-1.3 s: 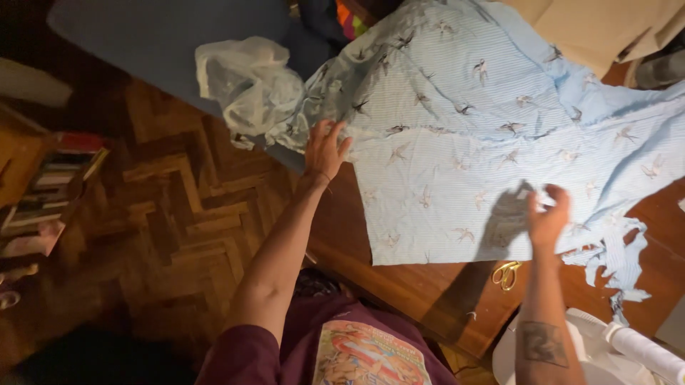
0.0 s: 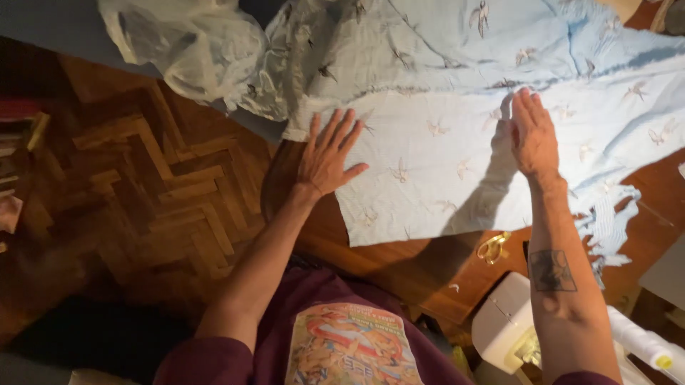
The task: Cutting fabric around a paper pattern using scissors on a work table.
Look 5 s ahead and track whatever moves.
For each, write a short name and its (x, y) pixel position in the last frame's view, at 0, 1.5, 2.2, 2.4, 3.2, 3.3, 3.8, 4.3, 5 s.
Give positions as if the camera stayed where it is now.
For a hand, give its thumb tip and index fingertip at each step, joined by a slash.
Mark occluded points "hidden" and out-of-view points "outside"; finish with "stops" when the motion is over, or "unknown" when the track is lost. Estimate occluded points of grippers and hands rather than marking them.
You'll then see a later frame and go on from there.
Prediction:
blue striped bird-print fabric: (460, 107) (457, 125) (459, 125) (456, 124) (465, 109) (462, 109) (465, 108) (464, 106) (464, 100)
left hand: (369, 162)/(362, 120) (353, 241)/(342, 252) (353, 241)/(340, 250) (355, 241)/(336, 248) (428, 167)/(429, 129) (428, 167)/(429, 128) (428, 165)/(429, 126) (429, 164)/(429, 125) (463, 166)/(469, 122)
right hand: (513, 121)/(516, 93) (592, 188)/(610, 196) (588, 186)/(599, 199) (584, 185)/(594, 198) (555, 97)/(566, 84) (561, 97)/(576, 89) (552, 94)/(558, 74) (590, 80)/(595, 77) (559, 63)/(538, 48)

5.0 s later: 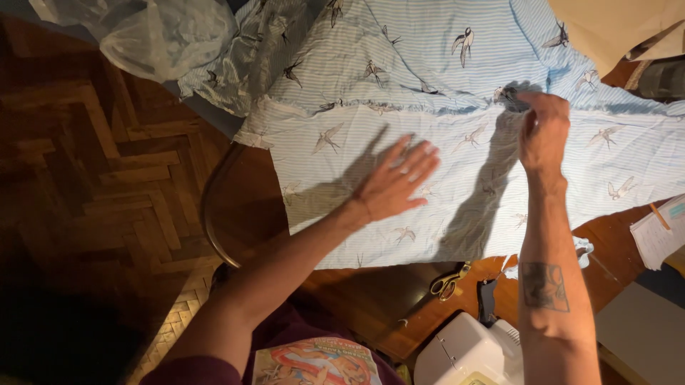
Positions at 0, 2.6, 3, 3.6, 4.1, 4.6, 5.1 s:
blue striped bird-print fabric: (439, 134) (354, 126) (449, 94) (452, 132) (437, 138) (445, 136) (437, 146)
brown paper pattern piece: (615, 30) hidden (405, 215) (389, 275) (488, 307) (619, 263) (587, 260)
left hand: (428, 204)/(440, 159) (423, 178)/(440, 138) (356, 120)/(385, 132) (344, 153)/(357, 132) (339, 155)/(354, 132) (329, 134)/(346, 113) (330, 126)/(339, 109)

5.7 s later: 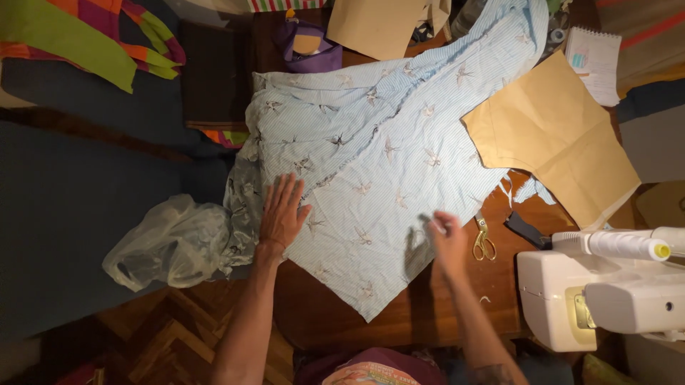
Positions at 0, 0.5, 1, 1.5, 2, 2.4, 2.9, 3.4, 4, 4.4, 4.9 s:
blue striped bird-print fabric: (364, 166) (355, 174) (357, 165) (369, 172) (364, 165) (360, 153) (355, 149) (355, 149) (355, 149) (362, 155) (363, 180)
left hand: (309, 204)/(302, 182) (292, 218)/(282, 207) (287, 227)/(279, 221) (294, 264)/(290, 262) (253, 223)/(248, 224) (247, 194)/(245, 198) (230, 186)/(227, 189) (269, 208)/(262, 200) (356, 259)/(347, 236) (378, 275)/(363, 245) (401, 300)/(384, 270)
right hand: (431, 221)/(440, 211) (423, 168)/(418, 156) (447, 90)/(429, 72) (479, 83)/(474, 79) (456, 8)/(460, 15) (431, 17)/(427, 12) (424, 19)/(420, 9) unknown

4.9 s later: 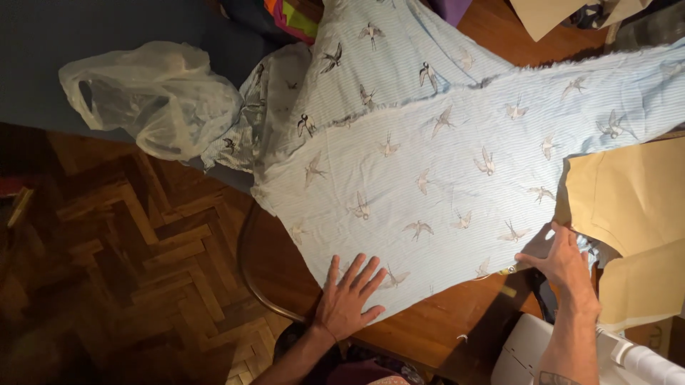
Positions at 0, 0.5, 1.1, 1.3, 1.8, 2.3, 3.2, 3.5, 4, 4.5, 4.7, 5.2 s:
blue striped bird-print fabric: (412, 155) (409, 150) (399, 147) (401, 142) (402, 142) (403, 145) (412, 141) (413, 138) (413, 144) (406, 153) (402, 150) (402, 146)
left hand: (385, 307)/(386, 268) (417, 291)/(420, 250) (444, 203)/(449, 160) (438, 191)/(448, 158) (442, 200)/(446, 158) (442, 194)/(446, 153) (444, 206)/(445, 159) (452, 265)/(466, 222) (430, 306)/(445, 266) (286, 158)/(275, 141) (266, 180)/(261, 171) (266, 158)/(260, 163)
right hand: (515, 255)/(555, 225) (527, 179)/(532, 173) (506, 55)/(496, 49) (513, 21)/(531, 5) (599, 7)/(609, 13) (598, 10)/(616, 2) (537, 201)/(557, 191) (515, 144)/(517, 123) (480, 112)/(504, 78) (478, 155)/(502, 126) (464, 162)/(495, 125) (466, 155)/(498, 117)

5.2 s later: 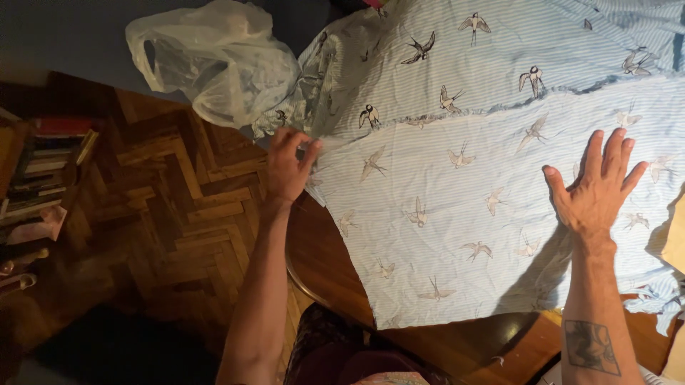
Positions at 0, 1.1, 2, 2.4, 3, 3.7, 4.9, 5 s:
blue striped bird-print fabric: (471, 150) (483, 155) (508, 150) (494, 151) (514, 160) (512, 151) stops
left hand: (318, 144)/(310, 146) (431, 205)/(441, 184) (496, 212)/(529, 161) (607, 170)/(644, 145) (673, 105)/outside (669, 105)/(664, 97) (642, 73)/(656, 64) (646, 71)/(661, 65)
right hand: (546, 170)/(600, 131) (582, 185)/(626, 164) (415, 268)/(456, 241) (664, 284)/(675, 281) (668, 275)/outside (670, 282)/(684, 283) (664, 275)/(680, 288) (666, 275)/(684, 289)

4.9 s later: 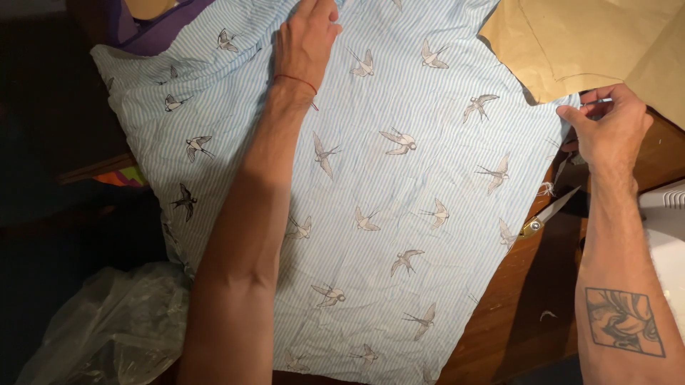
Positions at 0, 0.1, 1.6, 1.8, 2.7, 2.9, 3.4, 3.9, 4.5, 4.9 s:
blue striped bird-print fabric: (337, 171) (338, 172) (324, 174) (328, 177) (329, 176) (331, 167) (300, 165) stops
brown paper pattern piece: (594, 48) (594, 48) (594, 48) (594, 48) (594, 48) (594, 48) (594, 48) outside (368, 223) (365, 226)
left hand: (336, 29)/(328, 21) (335, 27)/(330, 19) (388, 208)/(370, 150) (375, 188)/(358, 134) (391, 132)/(379, 76) (390, 136)/(374, 68) (401, 214)/(376, 160) (402, 344)/(391, 306) (280, 311)/(268, 291) (291, 319)/(261, 292)
right hand: (559, 106)/(581, 102) (560, 105)/(585, 100) (497, 261)/(512, 222) (487, 252)/(504, 216) (455, 169)/(486, 131) (449, 165)/(488, 126) (571, 86)/(576, 79) outside (453, 314)/(452, 302) (451, 315)/(486, 291)

